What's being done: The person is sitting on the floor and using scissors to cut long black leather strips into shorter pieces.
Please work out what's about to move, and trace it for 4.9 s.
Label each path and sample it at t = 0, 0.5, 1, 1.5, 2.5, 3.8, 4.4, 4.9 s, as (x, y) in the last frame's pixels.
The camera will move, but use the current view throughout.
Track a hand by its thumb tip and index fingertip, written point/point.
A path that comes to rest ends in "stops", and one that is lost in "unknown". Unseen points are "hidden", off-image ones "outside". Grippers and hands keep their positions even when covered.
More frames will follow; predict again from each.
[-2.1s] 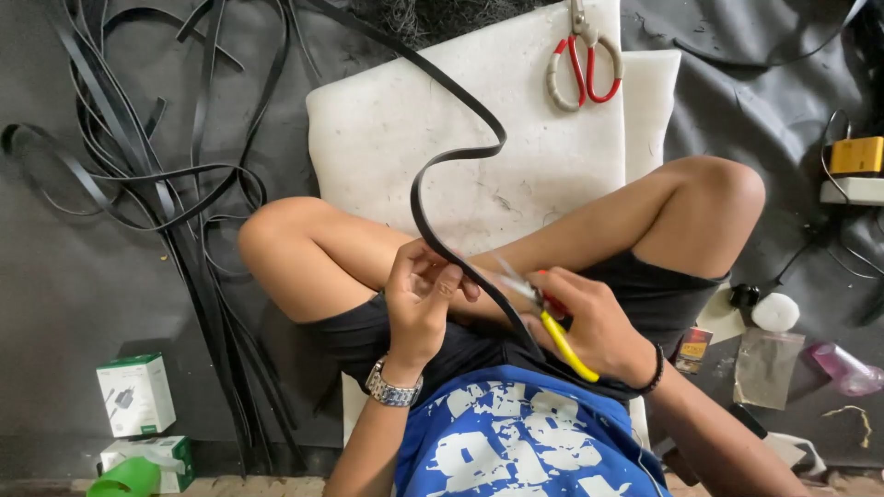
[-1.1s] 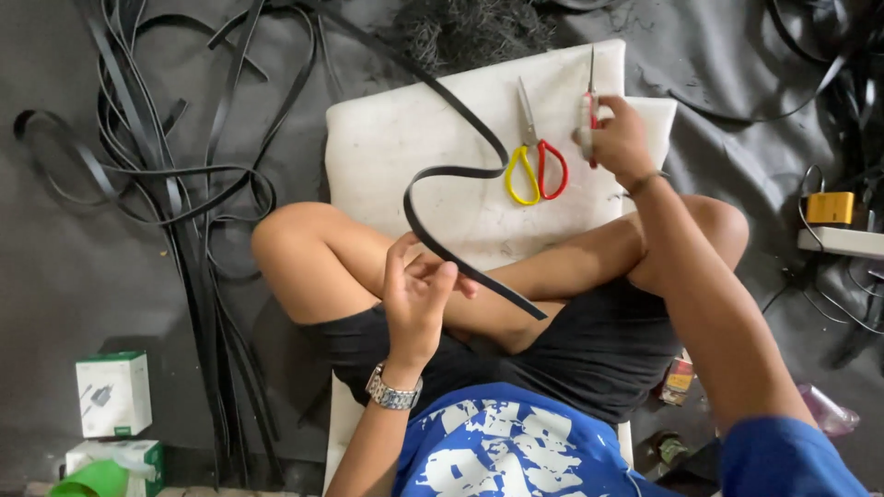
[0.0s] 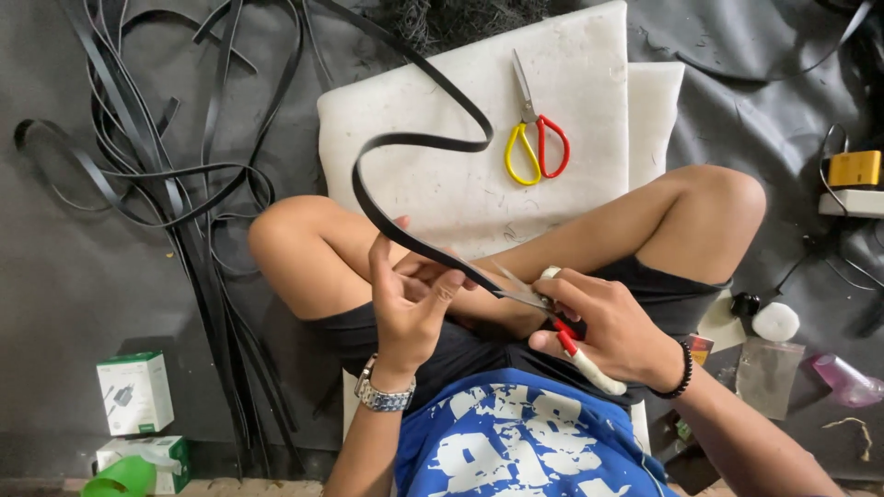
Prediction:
scissors with red, white-wrapped handles: (558, 323) (560, 326) (571, 316) (570, 316) (588, 320) (570, 335) (568, 324) (573, 318)
long black leather strip: (401, 236) (412, 234) (421, 238) (437, 241) (452, 252) (402, 251) (426, 247) (438, 252)
left hand: (459, 276)/(398, 214) (482, 282)/(426, 224) (490, 291)/(435, 231) (502, 301)/(454, 238) (487, 289)/(457, 236) (453, 277)/(405, 236) (481, 288)/(437, 245) (482, 293)/(444, 245)
right hand: (526, 338)/(533, 297) (526, 338)/(535, 305) (527, 339)/(535, 296) (527, 343)/(536, 300) (536, 328)/(541, 321) (530, 343)/(525, 327) (530, 329)/(533, 320) (531, 329)/(547, 328)

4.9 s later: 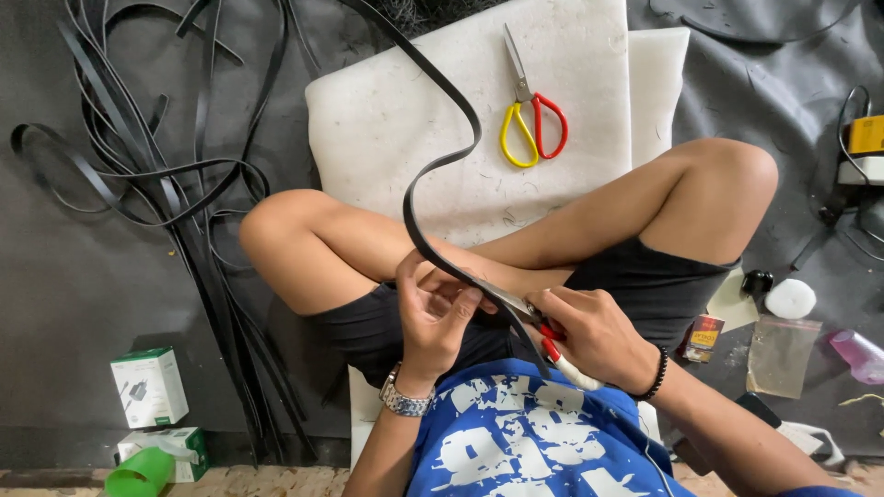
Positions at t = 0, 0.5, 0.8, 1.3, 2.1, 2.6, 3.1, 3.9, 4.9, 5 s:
scissors with red, white-wrapped handles: (546, 329) (547, 327) (560, 323) (561, 333) (544, 330) (544, 328) (561, 323) (530, 325) (544, 297) (544, 301)
long black leather strip: (425, 250) (451, 252) (450, 252) (443, 249) (448, 253) (457, 257) (457, 260) (419, 244) (429, 245) (431, 243)
left hand: (473, 290)/(431, 243) (497, 302)/(459, 253) (496, 301)/(455, 251) (456, 276)/(440, 243) (481, 285)/(459, 262) (487, 292)/(466, 269) (488, 293)/(471, 274) (452, 267)/(440, 256) (458, 268)/(447, 257) (461, 266)/(452, 254)
right hand: (525, 325)/(540, 323) (534, 321)/(539, 316) (533, 318)/(545, 320) (526, 341)/(543, 347) (523, 326)/(535, 321) (526, 324)/(540, 318) (529, 326)/(543, 329) (511, 322)/(515, 306) (508, 299)/(523, 296) (505, 301)/(521, 307)

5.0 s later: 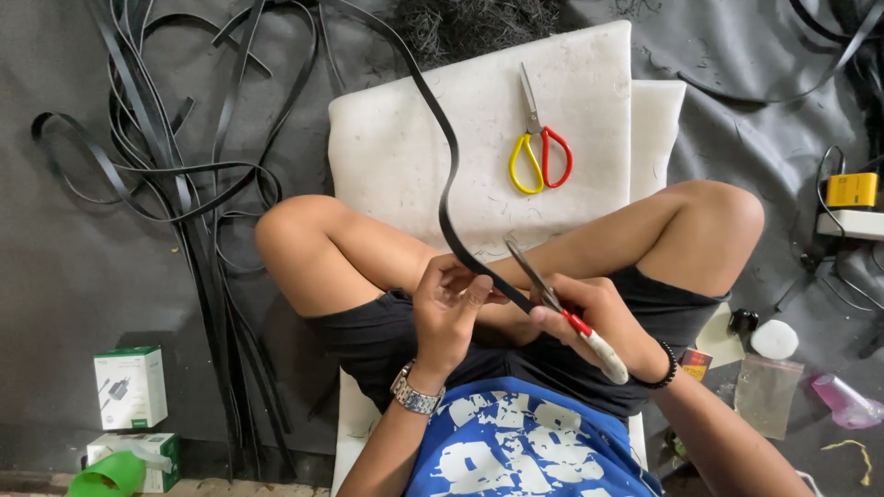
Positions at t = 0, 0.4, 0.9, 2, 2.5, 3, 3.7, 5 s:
scissors with red, white-wrapped handles: (566, 313) (584, 314) (546, 337) (560, 339) (548, 338) (542, 333) (559, 345) (561, 337)
long black leather strip: (460, 253) (439, 249) (447, 262) (466, 267) (443, 259) (460, 263) stops
left hand: (486, 277)/(477, 265) (452, 267)/(448, 248) (475, 278)/(463, 269) (471, 284)/(470, 272) (457, 276)/(452, 261) (479, 288)/(477, 278) (475, 291)/(473, 275) (485, 289)/(480, 281)
right hand: (529, 311)/(543, 319) (549, 308)/(563, 332) (526, 333)/(531, 319) (527, 341)/(537, 341) (528, 343)/(531, 321) (528, 330)/(540, 325) (525, 347)/(543, 354) (535, 334)/(550, 332)

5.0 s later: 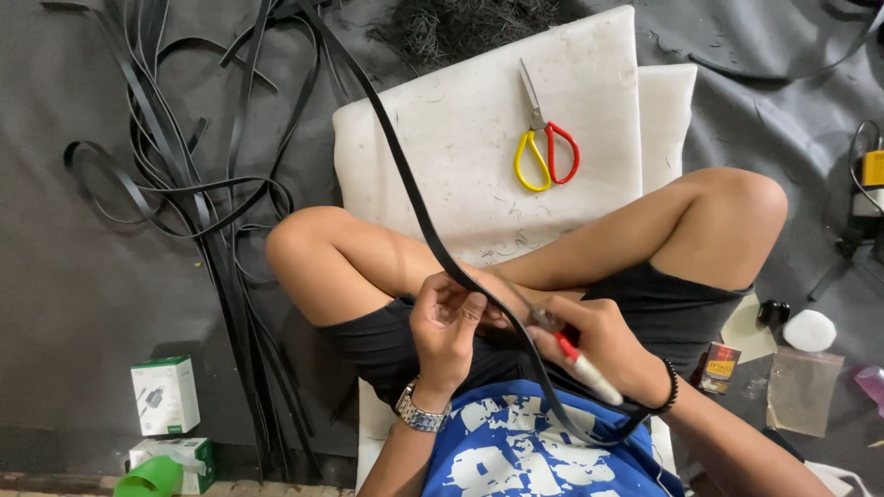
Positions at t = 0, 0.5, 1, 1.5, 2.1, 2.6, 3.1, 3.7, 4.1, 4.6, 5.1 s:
scissors with red, white-wrapped handles: (558, 335) (571, 326) (538, 339) (544, 334) (560, 318) (566, 347) (569, 289) (566, 331) (562, 311) (555, 333) (553, 332)
long black leather strip: (450, 266) (429, 256) (438, 267) (451, 270) (460, 269) (478, 264) (453, 256) (422, 244) (450, 261) (438, 262) (439, 263)
left hand: (480, 289)/(476, 281) (443, 273)/(441, 257) (466, 287)/(454, 273) (476, 290)/(467, 276) (487, 292)/(478, 280) (478, 274)/(482, 277) (472, 269)/(471, 265) (436, 252)/(427, 236) (477, 288)/(460, 260) (476, 288)/(449, 257) (481, 292)/(449, 255)
right hand: (531, 333)/(547, 330) (538, 325)/(552, 351) (520, 338)/(533, 328) (522, 332)/(530, 320) (529, 317)/(534, 330) (539, 349)/(551, 352) (544, 265)/(542, 297) (532, 341)/(538, 323) (536, 322)/(539, 292) (534, 332)/(542, 321) (537, 328)/(543, 319)

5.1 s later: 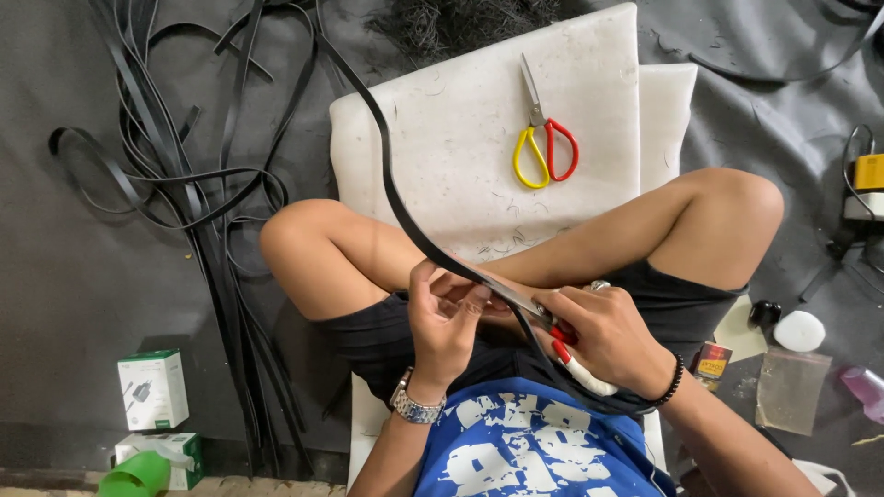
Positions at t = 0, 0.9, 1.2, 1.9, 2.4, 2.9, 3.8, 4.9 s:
left hand: (483, 288)/(451, 251) (463, 282)/(438, 243) (453, 280)/(419, 242) (477, 291)/(444, 257) (489, 298)/(464, 264) (463, 272)/(455, 247) (481, 283)/(463, 264) (452, 262)/(445, 237)
right hand: (538, 325)/(544, 316) (522, 335)/(530, 333) (529, 334)/(528, 310) (530, 329)/(543, 324) (529, 327)/(541, 322) (526, 327)/(538, 332) (528, 326)/(543, 319) (537, 324)/(547, 346)

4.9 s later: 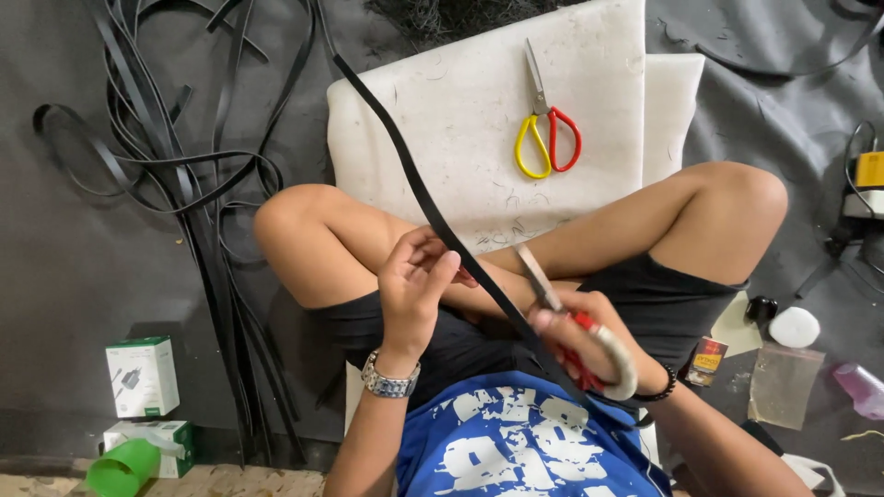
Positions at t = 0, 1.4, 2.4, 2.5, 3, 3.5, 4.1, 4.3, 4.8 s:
scissors with red, white-wrapped handles: (570, 322) (550, 324) (551, 329) (547, 323) (547, 322) (560, 321) (565, 319) (547, 329) (548, 329)
long black leather strip: (453, 244) (465, 257) (450, 250) (455, 248) (464, 252) (472, 260) (449, 253) (449, 256) (460, 261)
left hand: (453, 255)/(446, 230) (493, 285)/(478, 265) (463, 264)/(455, 248) (476, 270)/(466, 253) (481, 276)/(472, 259) (488, 286)/(482, 268) (454, 264)/(451, 247) (465, 271)/(459, 258) (478, 282)/(477, 269)
right hand: (538, 318)/(547, 340) (533, 319)/(544, 314) (527, 329)/(528, 307) (524, 320)/(527, 300) (530, 318)/(545, 314) (529, 311)/(543, 333) (536, 320)/(544, 306) (522, 330)/(529, 313) (532, 329)/(539, 318)

